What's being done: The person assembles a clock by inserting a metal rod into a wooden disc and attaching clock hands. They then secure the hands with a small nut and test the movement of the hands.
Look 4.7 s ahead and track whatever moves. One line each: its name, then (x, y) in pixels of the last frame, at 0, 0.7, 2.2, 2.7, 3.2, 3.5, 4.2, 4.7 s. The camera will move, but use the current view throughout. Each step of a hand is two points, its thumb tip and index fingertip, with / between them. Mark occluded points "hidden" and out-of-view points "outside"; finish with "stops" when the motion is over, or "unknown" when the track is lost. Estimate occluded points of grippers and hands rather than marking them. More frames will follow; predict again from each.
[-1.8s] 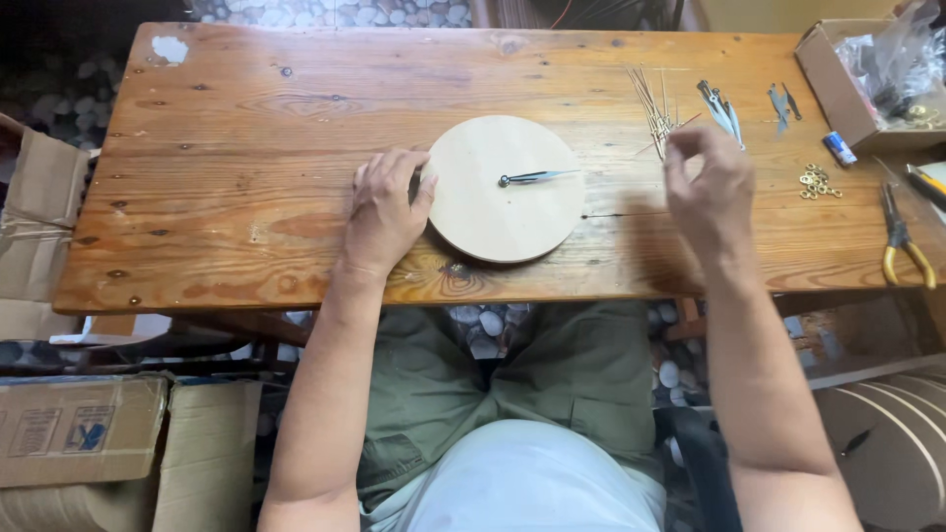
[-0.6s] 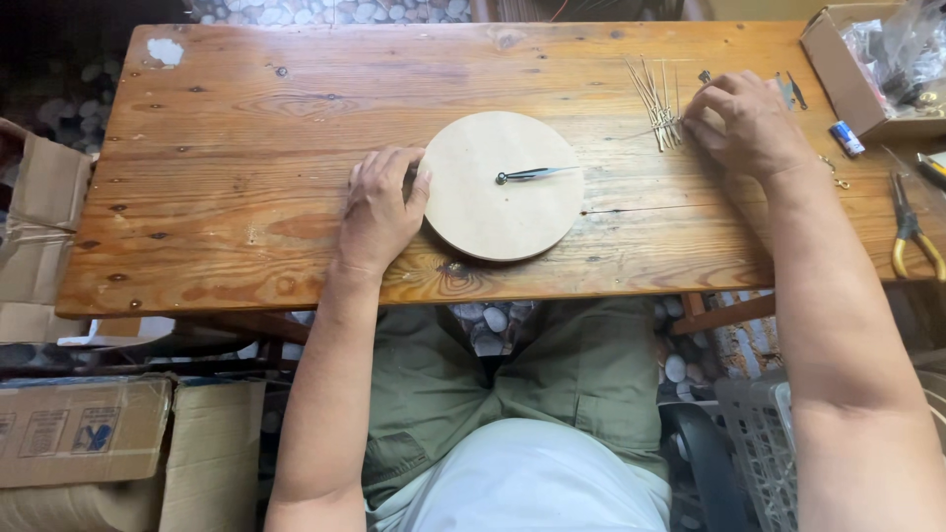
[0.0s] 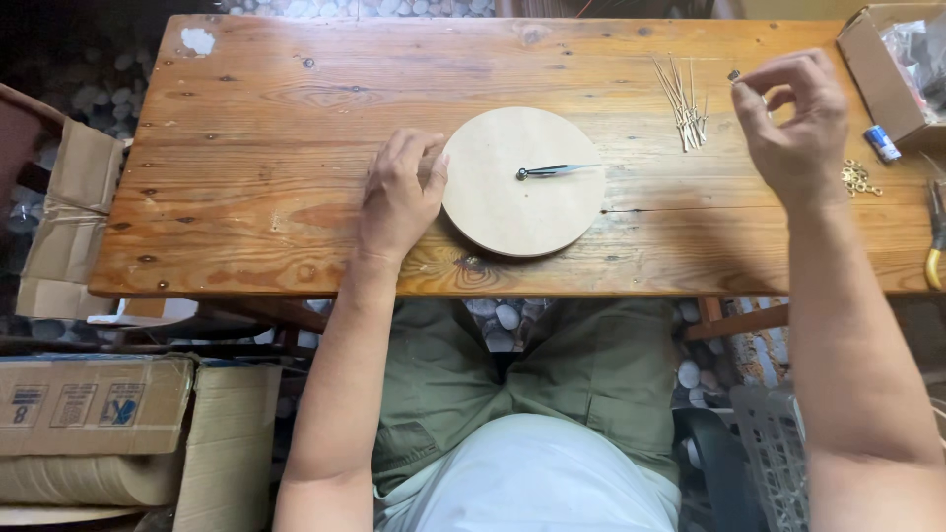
thin red second hand: (652, 135) (602, 143) (565, 187) (553, 182) (559, 193) (559, 193) (568, 189) (572, 181)
left hand: (442, 160)/(443, 145) (558, 188)/(554, 163) (523, 193)/(517, 188) (495, 194)/(490, 189) (511, 204)/(509, 195) (508, 207)/(505, 197) (516, 194)/(515, 190) (503, 188)/(495, 154)
right hand: (740, 86)/(748, 91) (574, 171)/(573, 171) (583, 185)/(584, 185) (621, 179)/(621, 179) (561, 198)/(556, 189) (565, 191)/(561, 192) (555, 190)/(550, 185) (564, 183)/(561, 178)

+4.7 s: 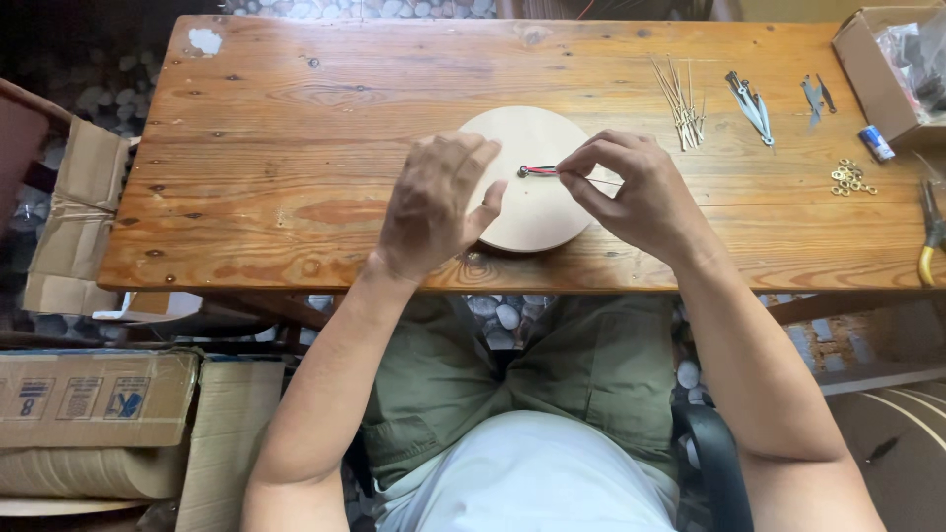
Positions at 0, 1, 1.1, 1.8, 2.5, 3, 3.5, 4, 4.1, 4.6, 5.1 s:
round wooden clock disc: (525, 177) (533, 200) stops
thin red second hand: (572, 176) (614, 193) (616, 191) (551, 188) stops
left hand: (504, 182)/(497, 149) (482, 211)/(450, 187) (482, 209)/(450, 190) (523, 193)/(526, 182) (517, 191)/(523, 189) stops
right hand: (564, 177)/(561, 172) (608, 196)/(609, 185) (611, 193)/(611, 182) (547, 193)/(545, 186) (550, 194)/(546, 187) (553, 191)/(544, 188) (552, 192)/(544, 189) stops

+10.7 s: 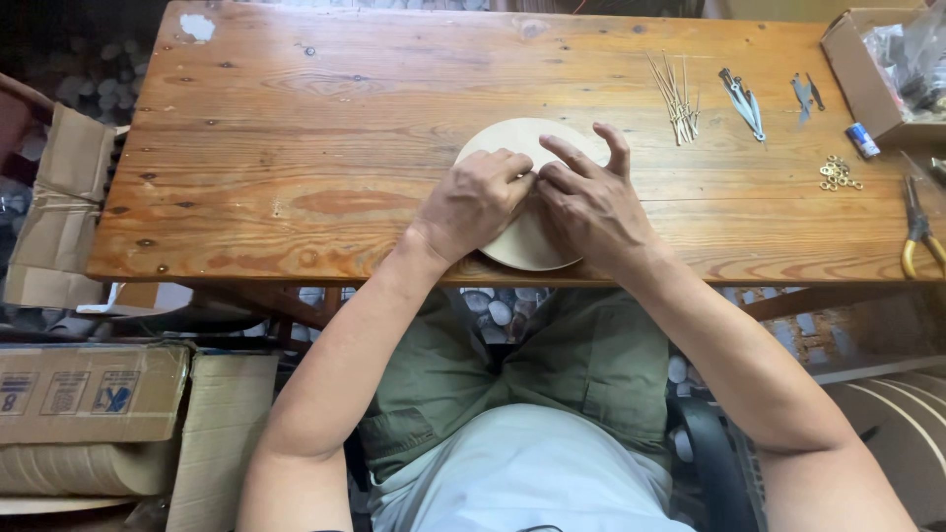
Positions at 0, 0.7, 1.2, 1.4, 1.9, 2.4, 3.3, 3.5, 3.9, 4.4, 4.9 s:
right hand: (546, 188)/(541, 189) (578, 211)/(586, 168) (585, 213)/(605, 170) (586, 211)/(611, 170) (586, 208)/(606, 170) (552, 199)/(541, 184) (557, 212)/(543, 192) stops

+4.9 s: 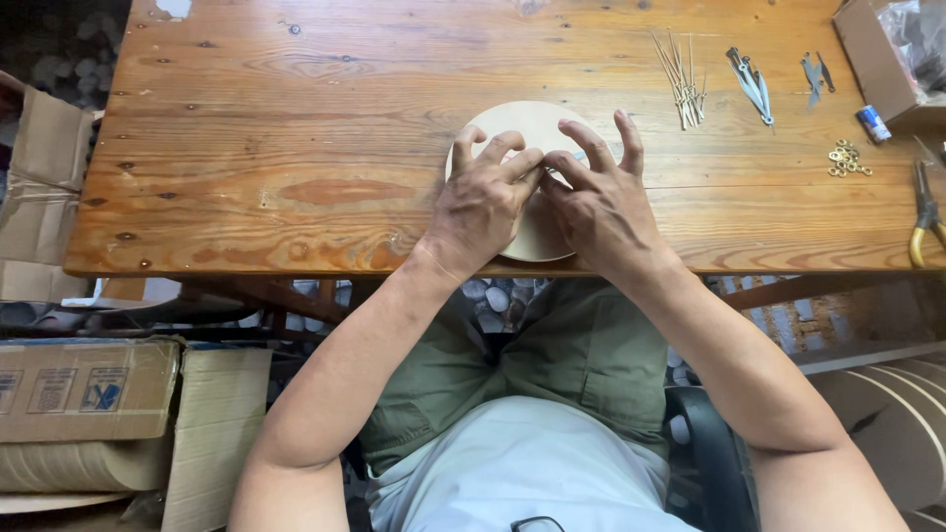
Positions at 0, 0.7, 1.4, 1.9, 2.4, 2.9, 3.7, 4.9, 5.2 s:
left hand: (531, 185)/(544, 167) (527, 183)/(542, 167) (509, 196)/(497, 144) (516, 181)/(513, 172) (523, 178)/(516, 164) (544, 171)/(541, 165) (544, 162)/(536, 167) (547, 172)/(541, 167) (546, 170)/(540, 170)
right hand: (555, 197)/(541, 178) (556, 192)/(541, 176) (564, 201)/(579, 142) (591, 163)/(604, 129) (607, 164)/(619, 138) (583, 169)/(588, 156) (563, 160)/(570, 154) (570, 163)/(571, 163) (570, 163)/(573, 164)

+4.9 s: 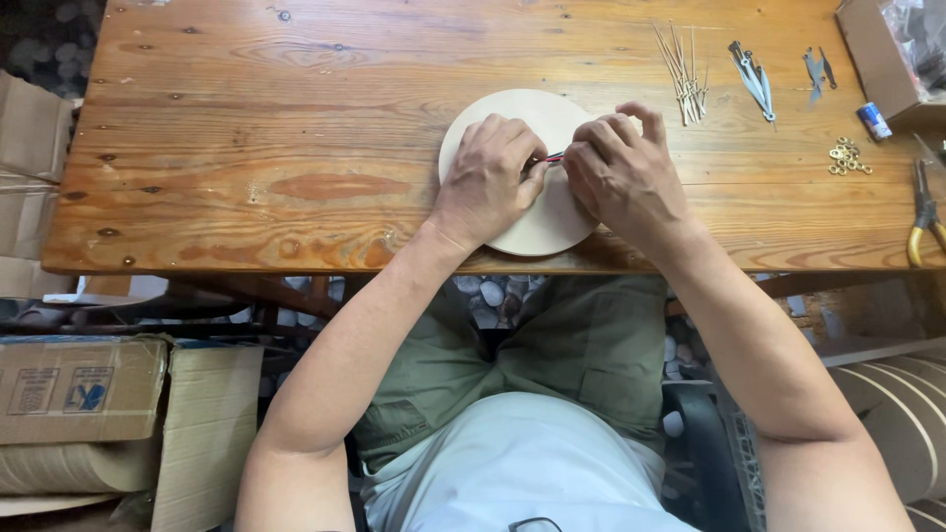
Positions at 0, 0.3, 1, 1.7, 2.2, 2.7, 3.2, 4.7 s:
left hand: (546, 168)/(540, 163) (544, 166)/(539, 166) (540, 165)/(535, 165) (540, 163)/(535, 165) (540, 166)/(535, 164) (540, 165)/(535, 164) (541, 159)/(538, 163) (491, 257)/(450, 117)
right hand: (570, 159)/(570, 159) (569, 160)/(572, 160) (575, 150)/(577, 147) (592, 144)/(587, 138) (603, 153)/(597, 141) (600, 154)/(597, 144) (601, 148)/(596, 139) (618, 182)/(627, 141)

